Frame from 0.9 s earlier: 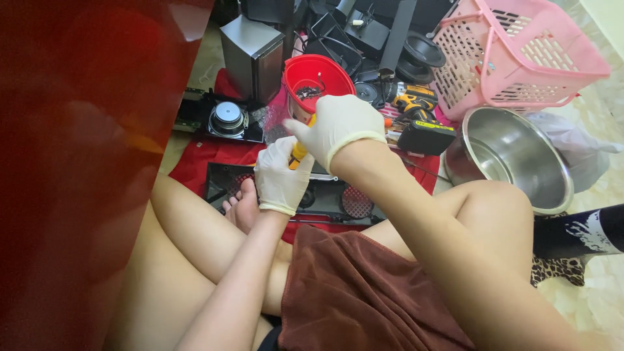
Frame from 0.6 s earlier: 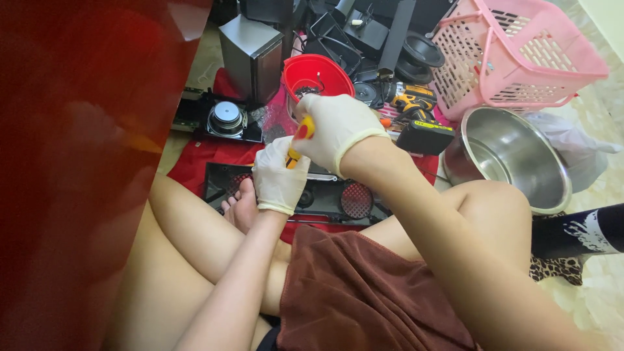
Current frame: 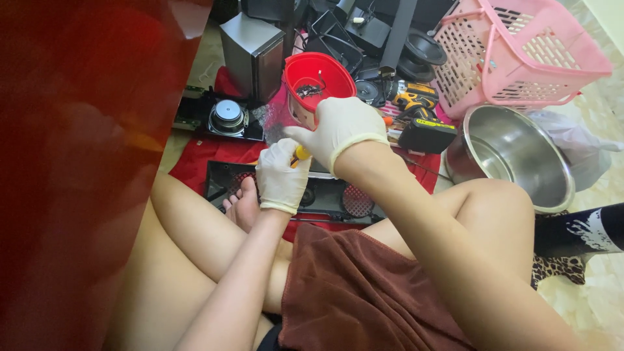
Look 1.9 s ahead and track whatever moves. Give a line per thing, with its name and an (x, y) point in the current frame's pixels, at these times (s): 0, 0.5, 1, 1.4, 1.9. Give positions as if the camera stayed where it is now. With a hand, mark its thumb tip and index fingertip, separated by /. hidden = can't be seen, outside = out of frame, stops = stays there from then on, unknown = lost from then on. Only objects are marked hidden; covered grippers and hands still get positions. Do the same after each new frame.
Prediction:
yellow-handled screwdriver: (302, 152) (329, 150) (356, 174) (360, 177) (362, 179)
left hand: (310, 154)/(304, 149) (304, 182)/(290, 149) (303, 173)/(301, 162) (302, 173)/(300, 165) (300, 174)/(300, 167)
right hand: (291, 135)/(319, 125) (318, 156)/(333, 133) (370, 174)/(379, 169) (381, 176)/(387, 172) (386, 177)/(393, 174)

